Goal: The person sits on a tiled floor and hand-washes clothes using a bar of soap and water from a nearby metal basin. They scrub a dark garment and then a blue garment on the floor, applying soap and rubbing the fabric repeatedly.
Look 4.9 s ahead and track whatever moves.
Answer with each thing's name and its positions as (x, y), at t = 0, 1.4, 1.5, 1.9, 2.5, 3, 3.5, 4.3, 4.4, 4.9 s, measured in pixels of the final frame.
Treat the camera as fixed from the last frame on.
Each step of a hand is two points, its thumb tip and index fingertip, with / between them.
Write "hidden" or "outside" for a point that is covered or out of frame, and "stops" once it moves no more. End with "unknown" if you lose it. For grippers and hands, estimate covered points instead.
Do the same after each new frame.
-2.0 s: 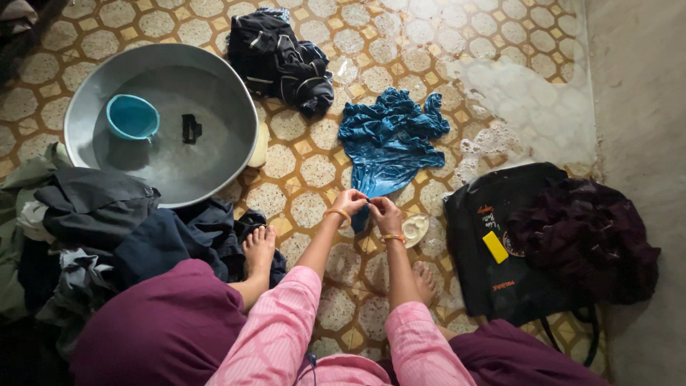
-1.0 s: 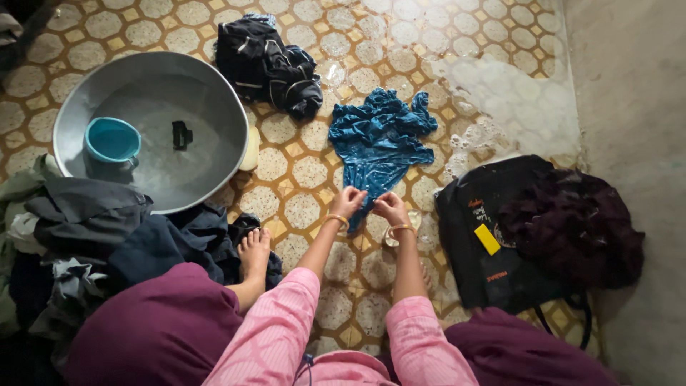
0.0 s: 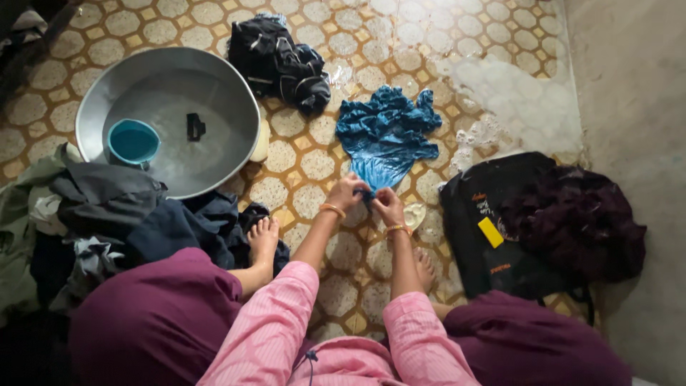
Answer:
blue garment: (386, 137) (379, 162) (380, 159) (374, 159) (378, 155) (365, 173) (364, 178) (357, 168) (357, 171) (361, 180)
cream oval soap dish: (413, 217) (413, 217) (413, 217) (413, 217) (413, 217) (413, 217) (425, 221) (440, 231) stops
left hand: (362, 196)/(368, 190) (309, 231)/(311, 232) (311, 219)/(313, 220) (354, 227)/(354, 225) (345, 204)/(342, 203) (371, 193)/(371, 191) (376, 226)/(374, 223) (384, 171)/(379, 173) (380, 161)/(377, 162) (377, 163)/(385, 165)
right hand: (369, 196)/(374, 191) (341, 250)/(346, 251) (359, 232)/(363, 233) (382, 199)/(385, 201) (358, 212)/(358, 210) (375, 213)/(380, 200) (422, 203)/(436, 196) (396, 160)/(397, 159) (386, 162)/(386, 161) (387, 175)/(389, 169)

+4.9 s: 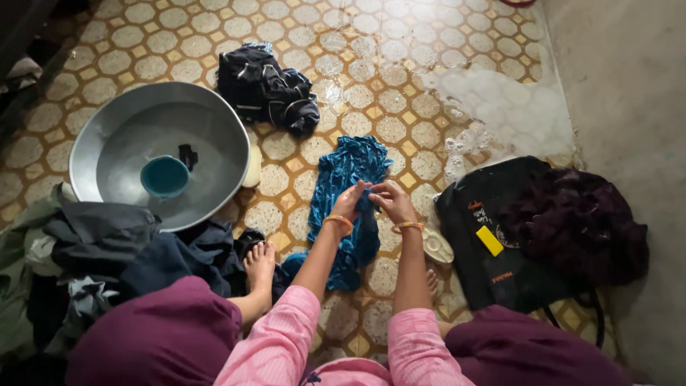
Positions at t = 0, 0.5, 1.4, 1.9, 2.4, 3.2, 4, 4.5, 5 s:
left hand: (362, 185)/(371, 186) (365, 200)/(370, 198) (346, 186)/(349, 177) (336, 183)/(341, 175) (349, 180)/(349, 174) (359, 190)/(358, 189) (362, 192)/(361, 190) (363, 195)/(354, 183) (361, 200)/(357, 189)
right hand: (372, 196)/(374, 190) (386, 187)/(384, 186) (357, 201)/(362, 188) (372, 190)/(374, 189) (358, 198)/(363, 194) (373, 193)/(374, 193) (366, 200)/(368, 194) (365, 201)/(369, 197) (365, 206)/(366, 200)

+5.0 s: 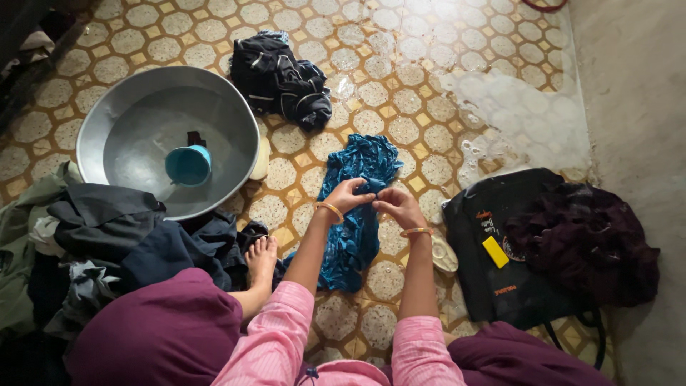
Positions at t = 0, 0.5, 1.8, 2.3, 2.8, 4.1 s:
right hand: (377, 204)/(379, 198) (380, 195)/(385, 193) (389, 188)/(391, 187) (385, 189)/(384, 185) (382, 191)/(384, 187) (389, 197)/(387, 197)

